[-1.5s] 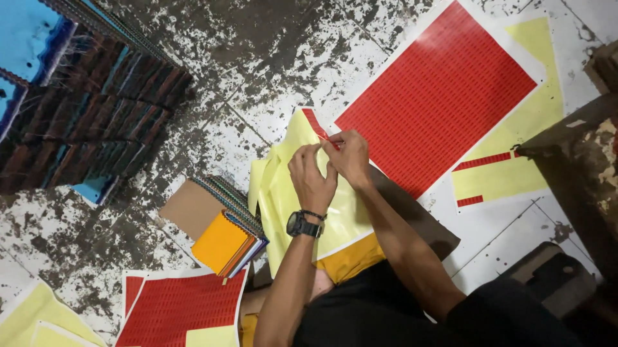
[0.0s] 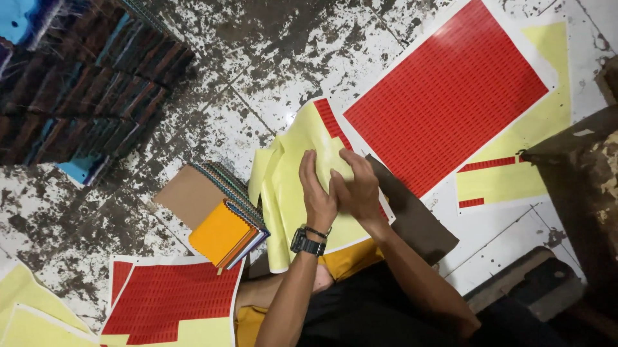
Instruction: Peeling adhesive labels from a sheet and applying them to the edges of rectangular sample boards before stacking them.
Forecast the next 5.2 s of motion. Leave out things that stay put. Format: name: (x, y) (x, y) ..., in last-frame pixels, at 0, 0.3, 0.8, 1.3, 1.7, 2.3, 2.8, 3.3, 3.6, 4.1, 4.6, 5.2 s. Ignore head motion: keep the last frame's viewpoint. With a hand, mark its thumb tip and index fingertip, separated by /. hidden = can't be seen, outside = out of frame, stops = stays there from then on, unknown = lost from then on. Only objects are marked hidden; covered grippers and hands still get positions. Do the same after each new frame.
yellow backing sheet with a strip of red labels: (314, 185) (312, 186) (314, 189) (316, 193) (315, 192) (318, 192) stops
small red label: hidden hidden hidden hidden hidden hidden (316, 142) (308, 143) (305, 142) (302, 141) (303, 142) (287, 147)
small red label: hidden hidden hidden hidden hidden hidden hidden (321, 149) (316, 147) (310, 144) (309, 145) hidden
small red label: hidden hidden hidden hidden hidden hidden hidden hidden hidden (323, 154) (320, 154) (305, 152)
left hand: (333, 175)/(314, 153) (331, 181)/(313, 161) (329, 194)/(319, 170) (327, 166)/(318, 145) (329, 165)/(313, 141) (324, 164)/(308, 139) (331, 166)/(316, 139) (327, 167)/(306, 141) (323, 168)/(303, 141) (323, 167)/(300, 139) (323, 167)/(301, 139) (319, 163)/(284, 144)
right hand: (334, 172)/(340, 155) (349, 164)/(359, 149) (339, 151)/(347, 143) (334, 150)/(343, 148) (329, 151)/(340, 144) (332, 155)/(339, 148) (348, 140)/(348, 140) (332, 148)/(339, 142) (342, 140)/(345, 139) (331, 149)/(340, 139) (339, 141)/(343, 141) (335, 145)/(343, 135)

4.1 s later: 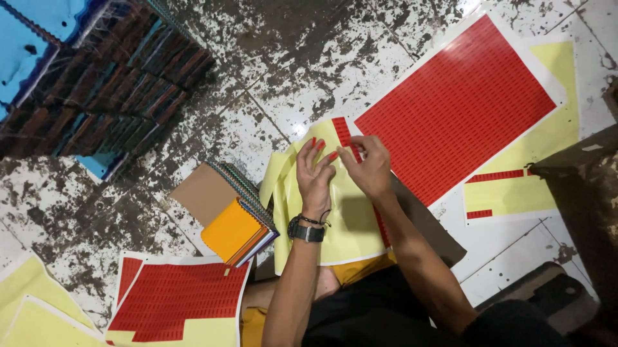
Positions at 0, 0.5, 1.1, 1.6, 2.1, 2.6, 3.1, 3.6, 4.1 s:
yellow backing sheet with a strip of red labels: (328, 196) (330, 196) (331, 194) (331, 196) (332, 197) (331, 197) (311, 206) (316, 215) (316, 215)
small red label: (314, 142) (315, 143) (299, 148) hidden hidden hidden (274, 151) (188, 206) hidden
small red label: (322, 146) (320, 146) hidden hidden hidden hidden (292, 156) (199, 210) (173, 232)
small red label: (333, 155) (330, 155) (316, 152) (322, 158) (323, 159) (321, 158) (305, 166) (205, 218) (189, 235)
left hand: (333, 168)/(311, 140) (333, 168)/(313, 140) (329, 163)/(296, 144) (336, 169)/(311, 147) (336, 168)/(313, 149) (332, 167)/(315, 149) (269, 166)/(275, 148) (169, 228)/(193, 206) (163, 246)/(194, 225)
right hand: (341, 151)/(351, 142) (349, 144)/(353, 143) (345, 147)/(354, 137) (345, 146)/(352, 141) (350, 141)/(352, 140) (349, 138)/(352, 139) (313, 178)/(315, 178) (212, 218)/(205, 212) (196, 231)/(195, 231)

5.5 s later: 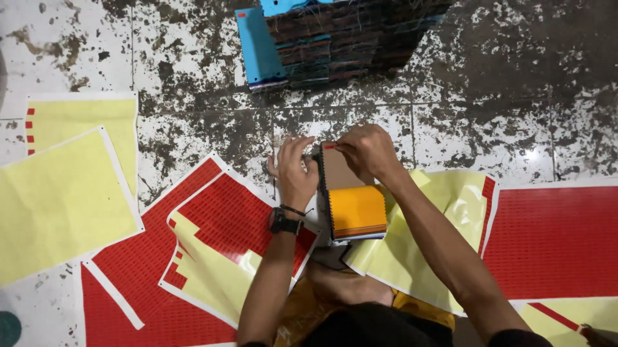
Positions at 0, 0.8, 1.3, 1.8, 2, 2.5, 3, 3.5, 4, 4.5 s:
left hand: (308, 161)/(314, 138) (319, 165)/(324, 139) (310, 161)/(319, 141) (314, 159)/(327, 149) (309, 158)/(319, 142) (311, 160)/(318, 139) (309, 160)/(315, 136) (316, 161)/(324, 136) (314, 152)/(324, 147) (308, 155)/(320, 142)

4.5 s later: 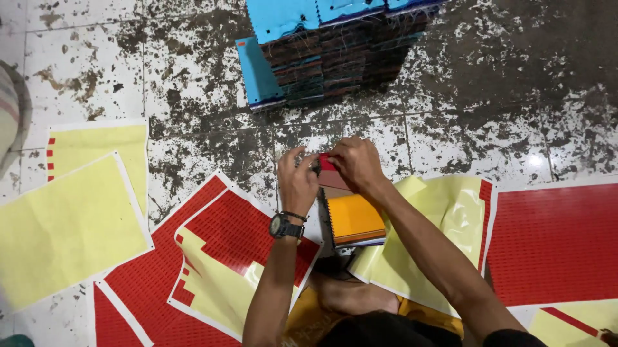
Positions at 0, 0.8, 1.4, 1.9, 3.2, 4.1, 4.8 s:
left hand: (306, 169)/(317, 156) (295, 169)/(296, 155) (300, 164)/(300, 147) (313, 171)/(317, 151) (306, 159)/(313, 149) (312, 148)/(316, 140) (309, 172)/(315, 166)
right hand: (330, 159)/(332, 158) (327, 158)/(330, 151) (327, 176)/(328, 166) (329, 173)/(327, 171) (338, 184)/(337, 174) (330, 187)/(329, 188) (334, 161)/(330, 162)

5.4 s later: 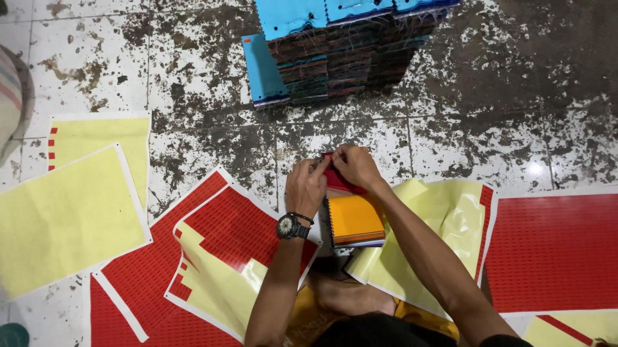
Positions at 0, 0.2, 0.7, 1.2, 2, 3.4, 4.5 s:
yellow backing sheet with a strip of red labels: (427, 244) (427, 244) (427, 244) (427, 244) (427, 244) (427, 244) (414, 226)
multicolored fabric swatch book: (352, 198) (351, 196) (353, 196) (350, 195) (348, 196) (346, 191) (362, 179)
left hand: (319, 171)/(327, 159) (318, 173)/(326, 158) (318, 172)/(322, 158) (321, 172)/(331, 158) (322, 170)/(321, 149) (337, 190)/(328, 163) (449, 223)/(454, 196)
right hand: (336, 162)/(334, 163) (335, 162)/(334, 162) (340, 153)/(344, 156) (342, 174)/(344, 167) (343, 162)/(343, 155) (367, 235)/(370, 215) (454, 191)/(457, 193)

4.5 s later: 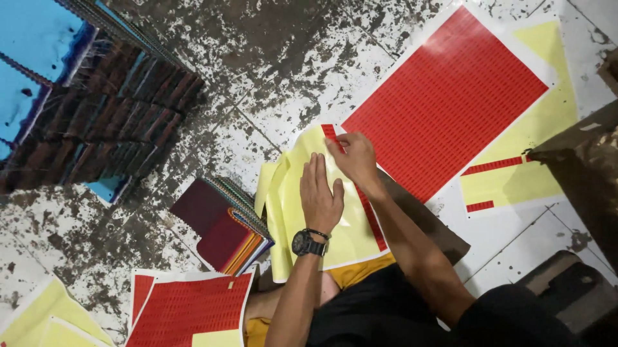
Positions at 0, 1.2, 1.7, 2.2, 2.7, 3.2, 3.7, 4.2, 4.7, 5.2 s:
small red label: hidden hidden hidden hidden (325, 151) (317, 142) (309, 140) (302, 134) (306, 134) (306, 144)
small red label: hidden hidden hidden hidden hidden hidden (322, 149) (311, 137) (311, 134) (312, 143)
small red label: hidden hidden hidden hidden hidden hidden hidden (334, 146) (337, 146) (328, 157)
left hand: (338, 180)/(322, 155) (343, 179)/(332, 159) (345, 181)/(333, 160) (339, 158)/(329, 148) (329, 157)/(326, 152) (328, 158)/(317, 142) (329, 158)/(308, 139) (326, 155)/(301, 133) (331, 151)/(307, 132) (326, 160)/(307, 142)
right hand: (328, 144)/(338, 140) (350, 152)/(355, 140) (333, 151)/(343, 147) (346, 150)/(344, 145) (333, 146)/(342, 143) (336, 150)/(339, 143) (333, 147)/(341, 141) (339, 155)/(338, 144) (345, 153)/(339, 140) (338, 147)/(342, 143)

